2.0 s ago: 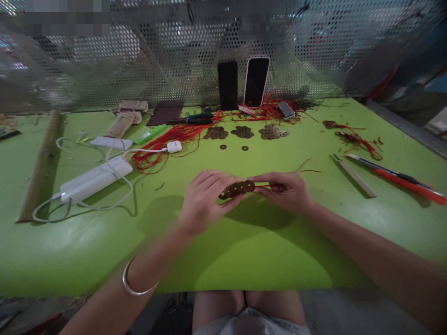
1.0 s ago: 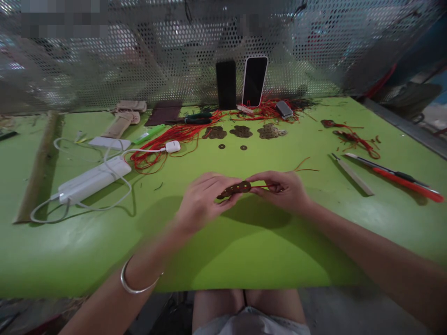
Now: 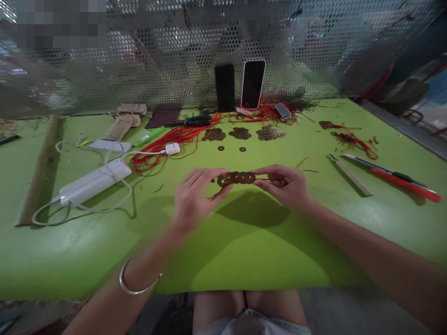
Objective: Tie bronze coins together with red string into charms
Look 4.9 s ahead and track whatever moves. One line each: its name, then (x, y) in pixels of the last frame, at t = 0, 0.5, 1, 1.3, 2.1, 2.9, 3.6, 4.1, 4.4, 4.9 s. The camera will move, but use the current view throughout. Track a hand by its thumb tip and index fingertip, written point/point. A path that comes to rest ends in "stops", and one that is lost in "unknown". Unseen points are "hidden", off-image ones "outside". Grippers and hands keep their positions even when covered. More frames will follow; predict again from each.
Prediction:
bronze coin charm on red string: (237, 178) (237, 179) (237, 177) (235, 181) (238, 180) (237, 186) (237, 188) (235, 190) (233, 189) (231, 187)
left hand: (231, 187)/(230, 173) (230, 188)/(233, 177) (235, 190)/(231, 173) (233, 188)/(229, 178) (237, 190)/(233, 186) (239, 195)/(234, 190) (239, 195)/(232, 191) (241, 192)/(240, 187) (241, 189)/(238, 187) (238, 184)/(232, 186)
right hand: (254, 183)/(250, 173) (254, 182)/(251, 172) (254, 182)/(252, 175) (251, 187)/(250, 179) (253, 185)/(252, 176) (249, 190)/(246, 181) (248, 190)/(244, 182) (247, 193)/(242, 188) (247, 188)/(241, 184) (254, 177)/(249, 177)

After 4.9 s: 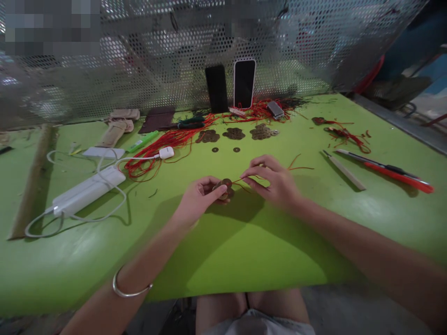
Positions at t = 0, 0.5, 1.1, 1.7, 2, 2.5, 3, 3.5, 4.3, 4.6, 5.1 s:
bronze coin charm on red string: (225, 190) (218, 185) (217, 184) (228, 192) (229, 193) (228, 191) (228, 188) (230, 187) stops
left hand: (231, 186)/(226, 188) (222, 181)/(218, 183) (221, 180)/(218, 181) (234, 191)/(228, 190) (236, 196)/(232, 194) (238, 200)/(235, 191) (237, 200)/(233, 185) (236, 197)/(229, 192) (237, 196)/(227, 193) (234, 191)/(231, 188) (233, 190)/(230, 189)
right hand: (247, 178)/(243, 178) (288, 140)/(286, 140) (311, 131)/(311, 131) (244, 180)/(235, 168) (240, 196)/(228, 183) (241, 195)/(234, 185) (242, 191)/(234, 182) (242, 189)/(235, 180) (237, 188)/(238, 183) (235, 189)/(237, 189) (234, 191)/(236, 190)

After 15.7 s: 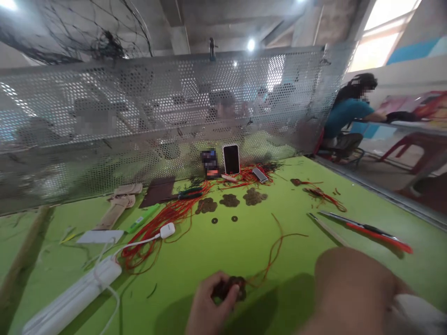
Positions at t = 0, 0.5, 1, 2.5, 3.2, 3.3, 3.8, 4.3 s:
bronze coin charm on red string: (232, 288) (235, 263) (232, 265) (234, 267) (233, 263) (234, 263) (234, 263) (237, 268)
left hand: (238, 284)/(235, 292) (242, 263)/(239, 264) (237, 262)/(233, 264) (239, 266)/(236, 270) (236, 262)/(235, 263) (237, 262)/(234, 264) (238, 264)/(236, 262) (240, 268)/(240, 269)

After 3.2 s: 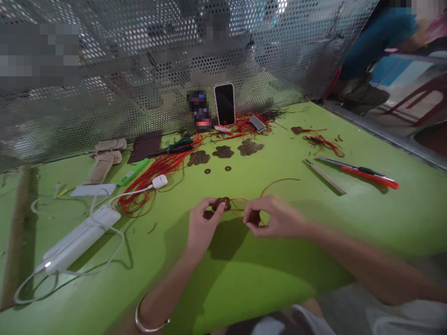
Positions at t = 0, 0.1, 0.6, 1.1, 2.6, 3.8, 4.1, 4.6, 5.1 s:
small tangle of red string: (323, 143) (323, 143) (323, 143) (323, 143) (323, 143) (323, 143) (323, 143) (320, 133) (324, 129)
left hand: (225, 204)/(224, 205) (225, 203)/(223, 205) (226, 205)/(225, 204) (228, 208)/(228, 209) stops
right hand: (253, 226)/(248, 228) (252, 226)/(247, 227) (244, 228)/(239, 229) (246, 199)/(243, 201) (246, 206)/(242, 206) (327, 135)/(329, 134) (346, 145)/(340, 141) (336, 132)/(336, 128) (339, 127)/(343, 117)

